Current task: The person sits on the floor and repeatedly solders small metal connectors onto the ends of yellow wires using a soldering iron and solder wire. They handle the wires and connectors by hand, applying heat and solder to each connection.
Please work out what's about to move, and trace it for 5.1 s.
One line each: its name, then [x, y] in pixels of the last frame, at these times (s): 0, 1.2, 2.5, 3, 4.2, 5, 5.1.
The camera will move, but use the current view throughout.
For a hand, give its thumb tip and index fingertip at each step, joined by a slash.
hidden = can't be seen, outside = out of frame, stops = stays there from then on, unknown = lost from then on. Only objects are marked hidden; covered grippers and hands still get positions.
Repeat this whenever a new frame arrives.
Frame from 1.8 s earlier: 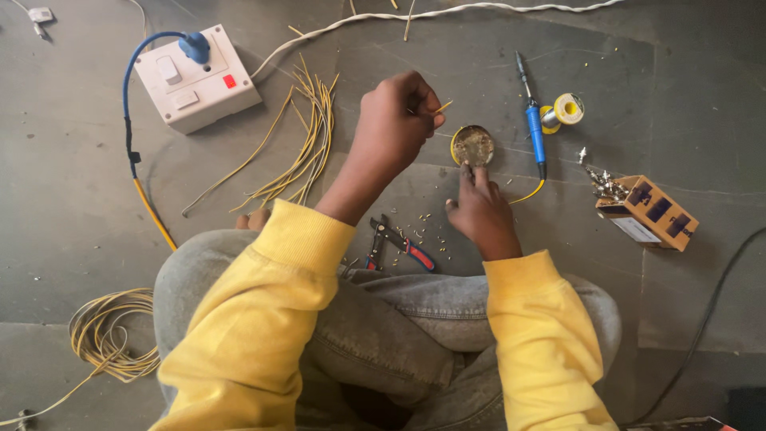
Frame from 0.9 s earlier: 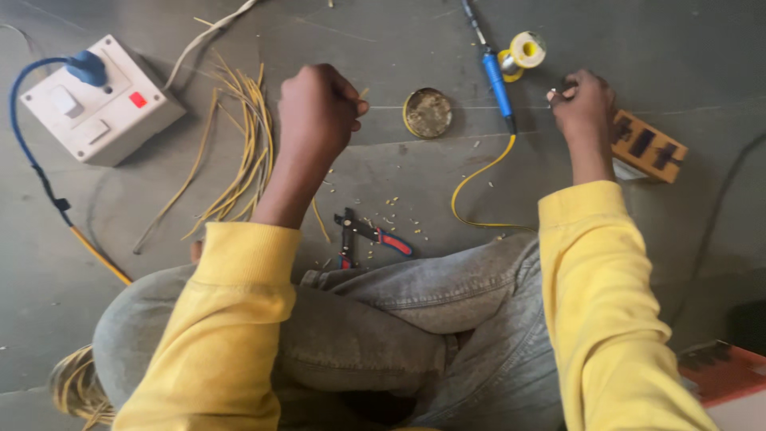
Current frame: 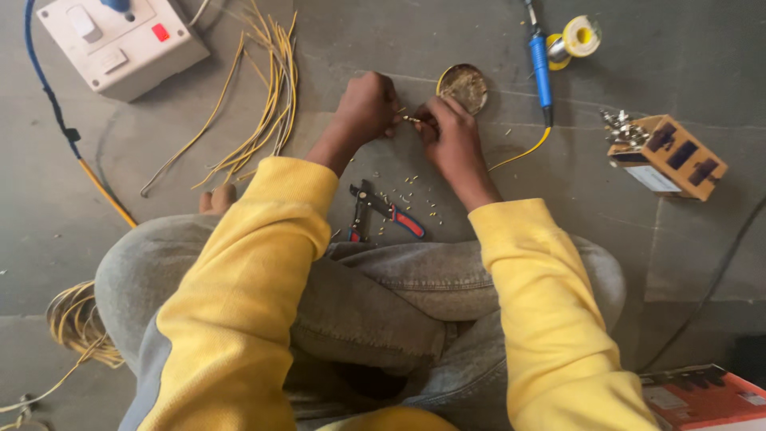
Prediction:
blue soldering iron: [540, 62] [541, 67] [620, 60] [617, 60] [466, 111] [449, 113] [450, 112]
right hand: [422, 124]/[423, 114] [572, 91]/[542, 97] [657, 41]/[658, 43] [656, 40]/[657, 40] [491, 94]/[500, 92] [463, 98]/[473, 93] [464, 99]/[475, 92]

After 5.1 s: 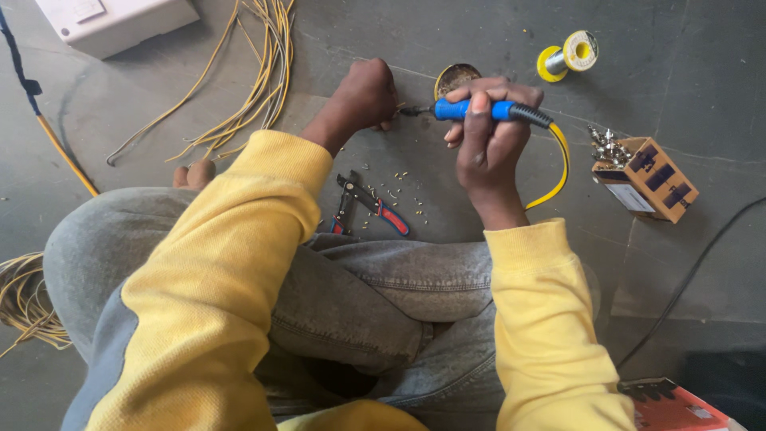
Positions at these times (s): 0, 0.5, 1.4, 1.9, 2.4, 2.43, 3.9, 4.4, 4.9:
blue soldering iron: [461, 110] [463, 110] [462, 111] [538, 90] [627, 75] [626, 75] [451, 70] stops
short yellow wire: [399, 108] [399, 108] [401, 107] [400, 107] [402, 106] [401, 106] [399, 108] [401, 104] [308, 125]
right hand: [480, 98]/[491, 93] [487, 99]/[497, 94] [484, 100]/[496, 95] [590, 73]/[586, 75] [681, 59]/[678, 58] [679, 60]/[675, 56] [419, 116]/[420, 104] [418, 114]/[422, 97] [416, 118]/[425, 96]

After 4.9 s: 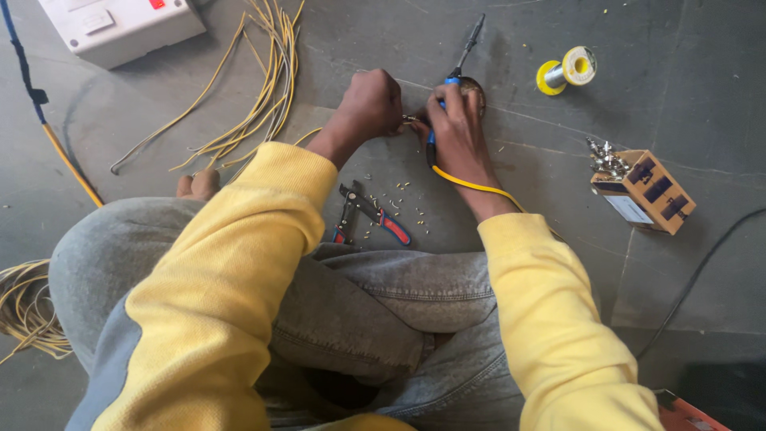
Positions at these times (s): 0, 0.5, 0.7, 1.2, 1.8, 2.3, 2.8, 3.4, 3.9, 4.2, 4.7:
blue soldering iron: [450, 84] [449, 83] [449, 81] [453, 75] [477, 118] [467, 116] [468, 122] [465, 121] [468, 118] [468, 117] [463, 124]
right hand: [417, 126]/[425, 105] [417, 126]/[423, 109] [417, 125]/[422, 111] [426, 106]/[427, 93] [494, 103]/[494, 111] [481, 104]/[484, 111] [463, 112]/[468, 115] [458, 112]/[469, 119] [467, 103]/[473, 113] [467, 108]/[472, 115] [456, 111]/[465, 118]

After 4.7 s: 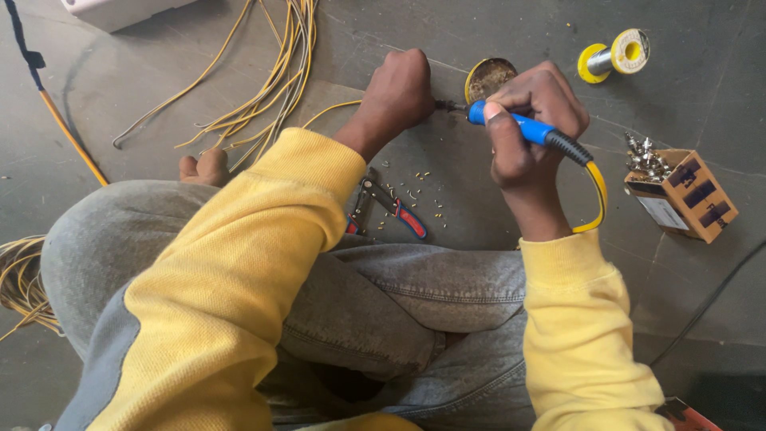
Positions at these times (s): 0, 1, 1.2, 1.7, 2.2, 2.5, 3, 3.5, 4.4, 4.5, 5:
blue soldering iron: [503, 120] [675, 95] [670, 93] [670, 89] [629, 98] [521, 117] [504, 130] [503, 136] [606, 46] [607, 47] [588, 62]
right hand: [498, 105]/[506, 112] [713, 87]/[716, 103] [704, 86]/[705, 97] [703, 81]/[702, 92] [666, 88]/[667, 92] [541, 107]/[542, 109] [505, 119]/[507, 124] [494, 125]/[503, 123] [631, 52]/[629, 36] [638, 58]/[621, 47] [586, 51]/[545, 67]

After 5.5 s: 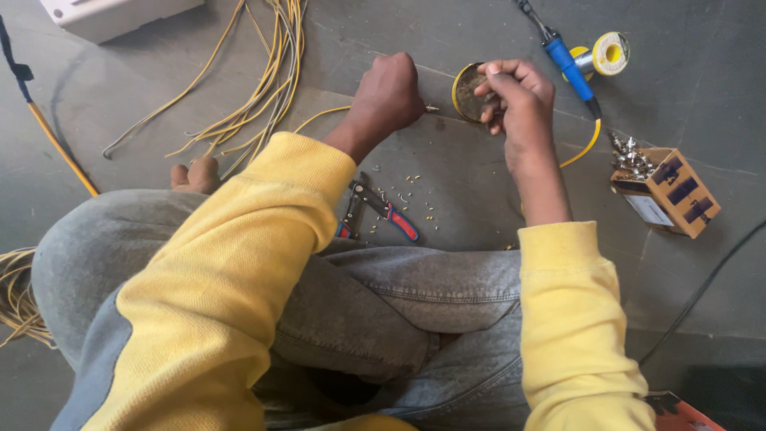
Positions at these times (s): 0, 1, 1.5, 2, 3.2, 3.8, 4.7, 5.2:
short yellow wire: [322, 113] [322, 113] [321, 112] [321, 111] [456, 63] [368, 14] outside hidden
small metal connector: [431, 109] [431, 110] [430, 109] [431, 109] [477, 61] [487, 70] [496, 46] hidden
left hand: [413, 97]/[402, 83] [426, 93]/[401, 80] [424, 98]/[400, 85] [423, 97]/[400, 82] [451, 52]/[443, 51] [476, 67]/[468, 41] [449, 33]/outside unknown
right hand: [494, 68]/[486, 72] [435, 120]/[432, 99] [433, 118]/[432, 99] [436, 119]/[434, 96] [477, 86]/[486, 58] [476, 73]/[495, 62] [494, 58]/[507, 46] outside

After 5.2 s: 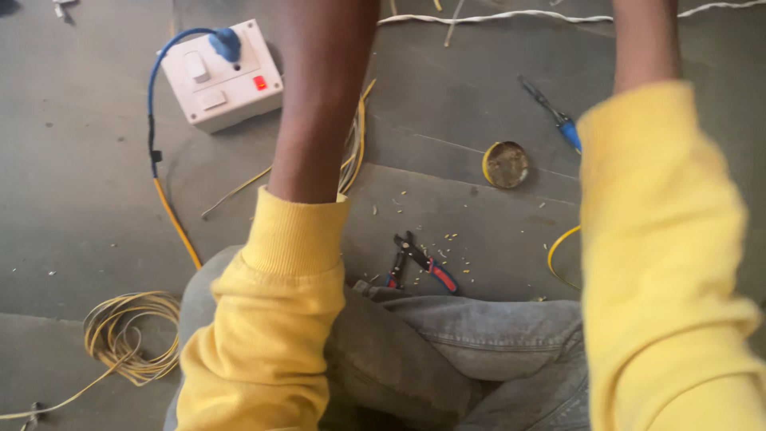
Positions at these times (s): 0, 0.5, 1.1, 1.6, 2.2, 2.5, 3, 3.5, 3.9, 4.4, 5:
round flux tin: [506, 165] [506, 165] [506, 165] [506, 165] [506, 165] [506, 165] [506, 165] [506, 165] [506, 165] [492, 150] [485, 150]
short yellow wire: hidden [334, 148] [338, 140] [384, 155] [425, 153] [476, 136] [492, 161] [484, 161] [484, 162] [452, 179] [422, 179]
right hand: [543, 25]/[550, 23] [337, 117]/[350, 121] [340, 122]/[342, 126] [383, 163]/[376, 164] [497, 189]/[497, 185] [513, 163]/[513, 149] [510, 180]/[517, 157] [503, 180]/[507, 164] [513, 189]/[516, 164] [472, 170]/[527, 134] [449, 170]/[528, 131]

